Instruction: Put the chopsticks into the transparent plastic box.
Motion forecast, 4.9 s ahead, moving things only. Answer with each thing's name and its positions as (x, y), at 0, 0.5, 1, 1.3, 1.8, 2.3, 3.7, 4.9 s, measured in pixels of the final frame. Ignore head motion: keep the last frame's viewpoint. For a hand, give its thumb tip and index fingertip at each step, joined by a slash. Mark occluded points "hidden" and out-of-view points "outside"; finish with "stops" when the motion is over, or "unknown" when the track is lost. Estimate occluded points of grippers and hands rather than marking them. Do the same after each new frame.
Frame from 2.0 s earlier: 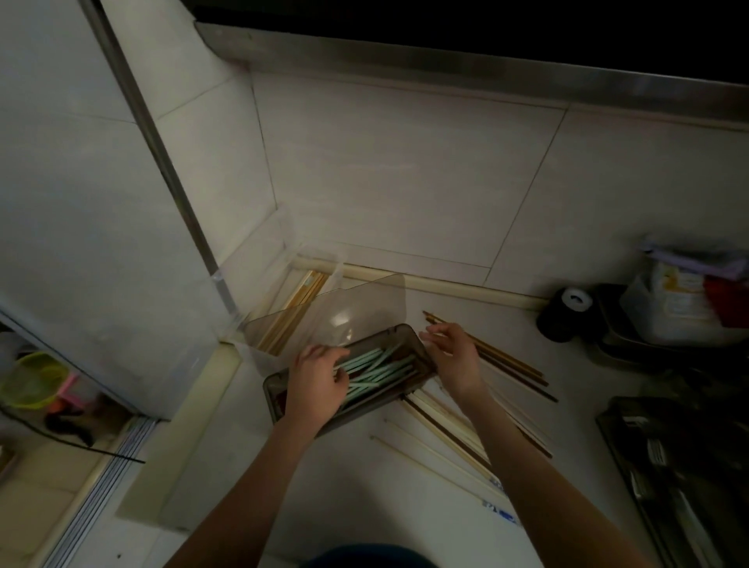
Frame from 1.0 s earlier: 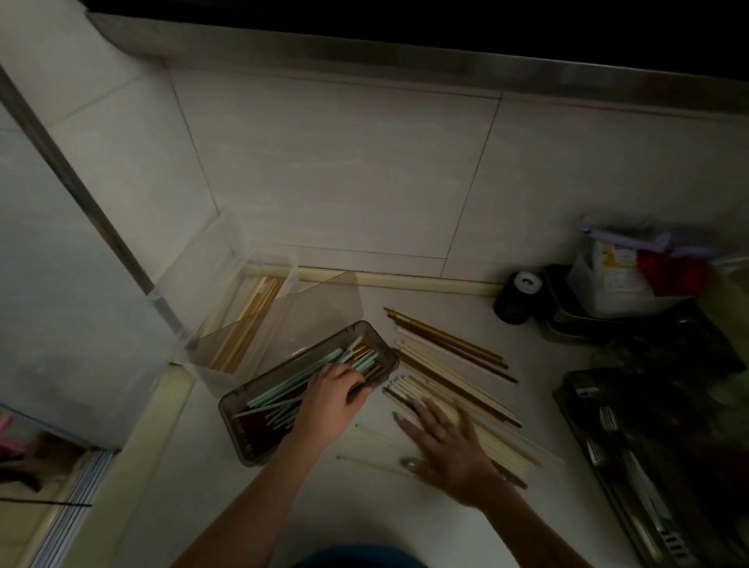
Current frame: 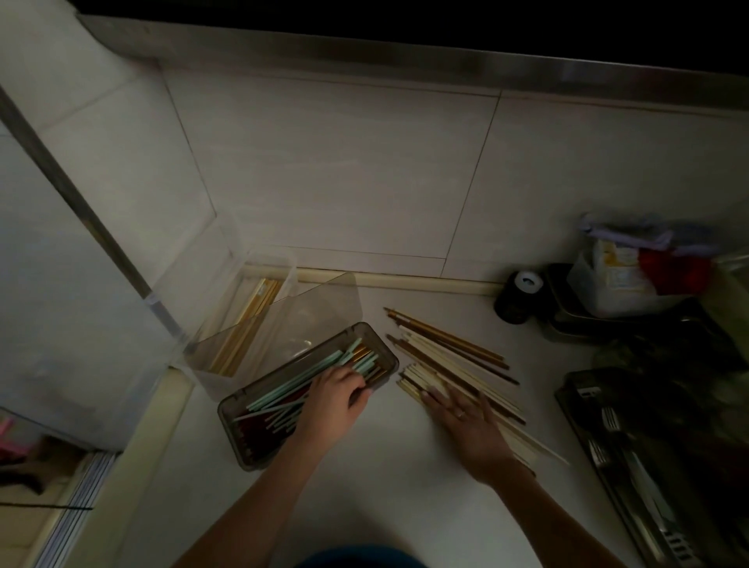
smoky transparent lidded box: (308, 394) (309, 393) (309, 393) (309, 393) (311, 388) (310, 391) (495, 329) (463, 319)
left hand: (369, 388)/(361, 392) (374, 390)/(355, 354) (351, 377)/(357, 368) (322, 370)/(325, 360) (230, 381)/(230, 373) (207, 365)/(217, 374) (432, 342)/(429, 318) (409, 351)/(416, 332)
right hand: (454, 450)/(425, 397) (455, 412)/(452, 376) (457, 409)/(456, 374) (429, 367)/(433, 339) (347, 300)/(356, 272) (362, 310)/(363, 298) (593, 343)/(595, 343) (522, 343)/(549, 340)

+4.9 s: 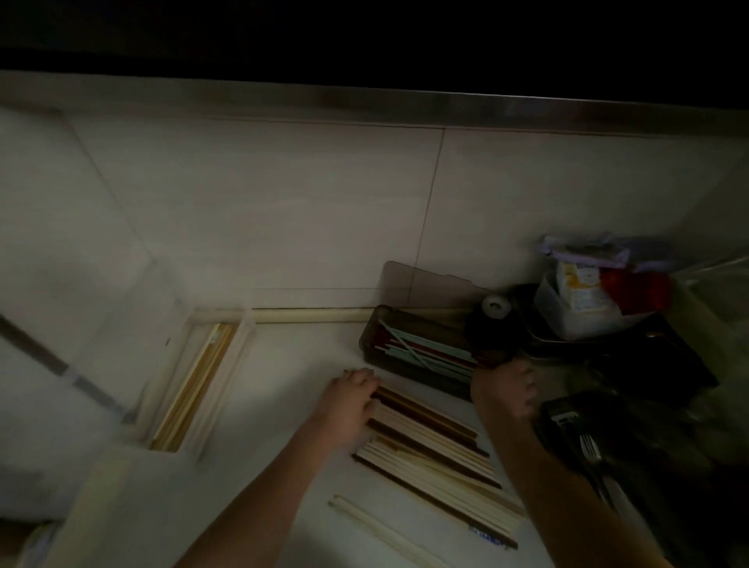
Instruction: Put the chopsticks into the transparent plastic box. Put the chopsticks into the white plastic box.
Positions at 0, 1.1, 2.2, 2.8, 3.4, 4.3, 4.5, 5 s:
white plastic lidded box: (191, 384) (233, 407) (266, 423) (259, 423) stops
pale chopstick with blue pattern: hidden hidden (427, 504) (382, 410) (289, 395) hidden hidden hidden
pale wooden chopstick: hidden hidden hidden (386, 503) (357, 510) (284, 397) (266, 416) hidden
left hand: (375, 395)/(383, 372) (267, 428)/(275, 402) (259, 401)/(256, 410) (315, 409)/(316, 415) (237, 423)/(245, 408) (269, 409)/(279, 401) (253, 422)/(264, 416) (249, 432)/(267, 410)
right hand: (493, 375)/(520, 369) (395, 497)/(383, 457) (397, 486)/(396, 456) (337, 428)/(326, 419) (344, 506)/(349, 464) (376, 420)/(367, 387) (400, 448)/(395, 432) (395, 481)/(398, 464)

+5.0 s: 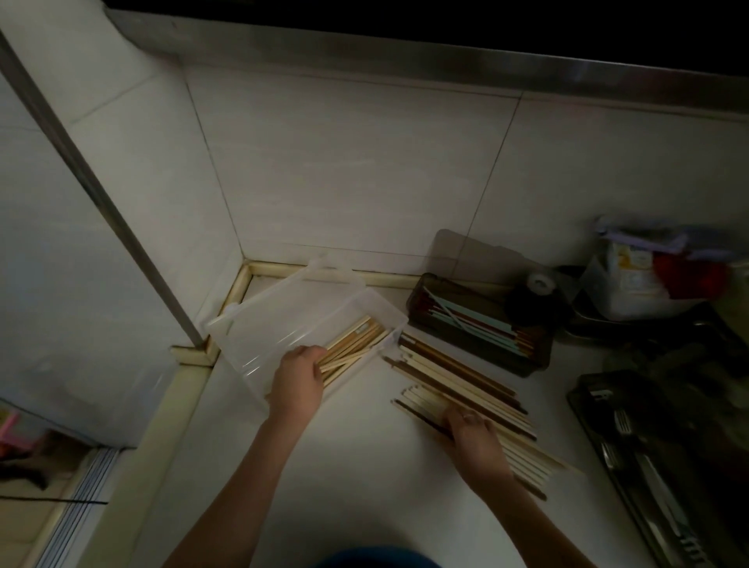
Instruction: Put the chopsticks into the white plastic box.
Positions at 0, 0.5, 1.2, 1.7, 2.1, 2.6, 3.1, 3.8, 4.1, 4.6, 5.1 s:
pale chopstick with blue pattern: (462, 443) (450, 411) (358, 342) (335, 365) hidden hidden hidden hidden hidden hidden hidden
dark brown chopstick: (469, 449) (469, 449) (469, 449) (468, 448) (459, 425) (400, 378) (341, 336) (352, 351) stops
pale wooden chopstick: hidden hidden hidden hidden hidden hidden hidden (456, 423) (452, 412) (409, 371) (331, 372)
left hand: (309, 366)/(325, 350) (394, 388)/(411, 369) (314, 370)/(336, 337) (307, 383)/(322, 352) (400, 400)/(412, 380) (364, 391)/(374, 379) (299, 371)/(307, 355) (335, 382)/(341, 352) (413, 410)/(426, 393) (368, 400)/(387, 372) (316, 392)/(328, 375)
right hand: (435, 426)/(438, 414) (448, 416)/(438, 393) (437, 430)/(439, 416) (442, 428)/(441, 412) (430, 413)/(424, 399) (463, 392)/(457, 362) (450, 432)/(453, 412) (451, 427)/(446, 404) (424, 420)/(415, 405) (464, 412)/(467, 369) (459, 433)/(459, 411)

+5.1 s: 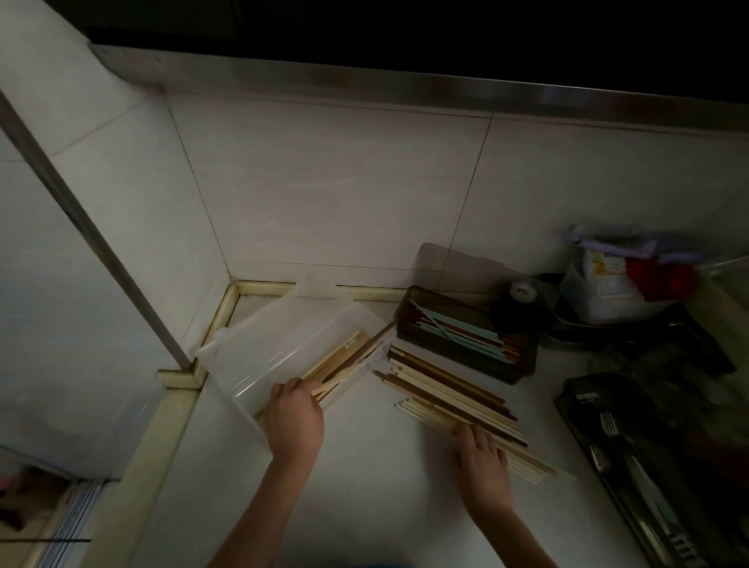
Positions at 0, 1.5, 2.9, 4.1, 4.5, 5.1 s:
pale wooden chopstick: (468, 445) (439, 425) hidden hidden hidden hidden
pale wooden chopstick: hidden (476, 446) (442, 409) hidden hidden hidden
pale wooden chopstick: hidden hidden (477, 441) (451, 422) (406, 355) (321, 373)
left hand: (306, 410)/(318, 392) (405, 421)/(422, 408) (394, 427)/(406, 408) (416, 432)/(425, 389) (362, 377)/(372, 365) (306, 387)/(315, 359)
right hand: (451, 443)/(450, 422) (432, 464)/(423, 422) (426, 418)/(417, 407) (442, 418)/(434, 413) (471, 428)/(471, 401) (469, 438)/(474, 413)

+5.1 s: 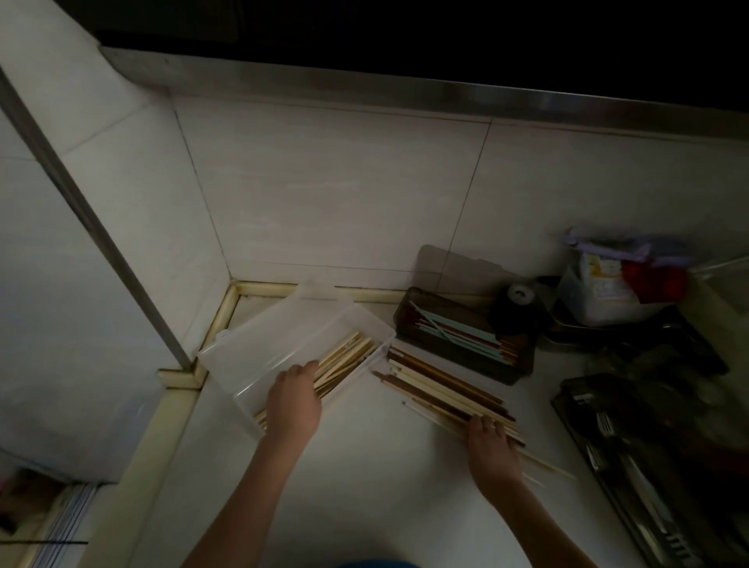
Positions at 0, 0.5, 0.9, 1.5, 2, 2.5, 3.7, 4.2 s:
pale wooden chopstick: (470, 443) (434, 396) (333, 333) (320, 382) (315, 392) (315, 392) hidden hidden
pale wooden chopstick: (497, 442) (497, 442) (497, 442) (486, 442) (488, 445) (484, 448) hidden hidden
pale wooden chopstick: hidden hidden hidden hidden hidden hidden (455, 415) (356, 341)
left hand: (306, 387)/(315, 359) (399, 398)/(410, 383) (320, 363)/(317, 341) (297, 392)/(311, 377) (396, 409)/(415, 384) (415, 445)/(427, 428) (412, 416)/(418, 390) (321, 400)/(333, 351)
right hand: (467, 438)/(472, 414) (416, 414)/(407, 394) (470, 435)/(474, 413) (478, 445)/(476, 413) (464, 442)/(465, 420) (442, 445)/(431, 430) (436, 409)/(427, 408) (467, 420)/(465, 401)

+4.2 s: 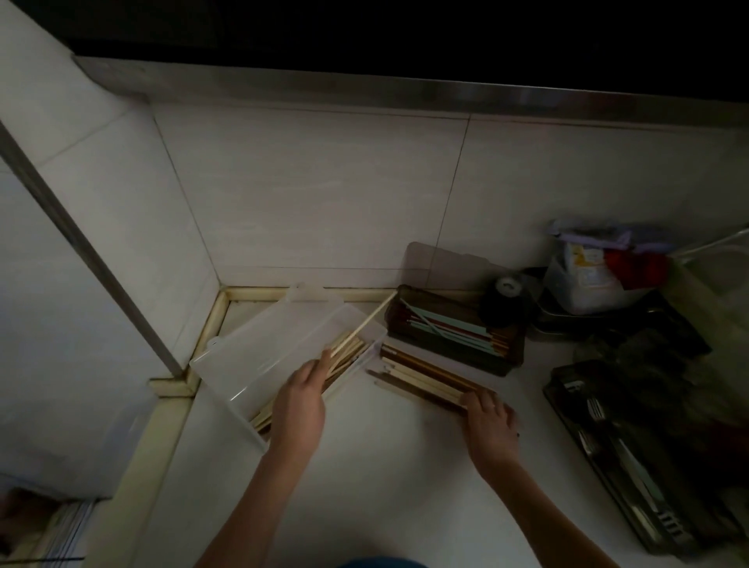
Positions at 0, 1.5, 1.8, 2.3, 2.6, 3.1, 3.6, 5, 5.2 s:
brown wooden chopstick: (440, 402) (440, 402) (440, 404) (444, 399) (444, 398) (401, 384) (322, 363) hidden hidden
dark brown chopstick: hidden hidden hidden hidden hidden (444, 401) (446, 403) (306, 377) (305, 374)
left hand: (315, 400)/(325, 350) (312, 381)/(326, 352) (301, 384)/(315, 360) (310, 386)/(324, 360) (396, 395)/(408, 366) (350, 418)/(374, 379) (295, 387)/(305, 363) (289, 391)/(299, 372) (289, 384)/(301, 370)
right hand: (461, 412)/(458, 394) (462, 423)/(463, 411) (462, 420)/(461, 406) (466, 423)/(469, 406) (470, 411)/(457, 402) (470, 413)/(469, 383) (470, 421)/(471, 401) stops

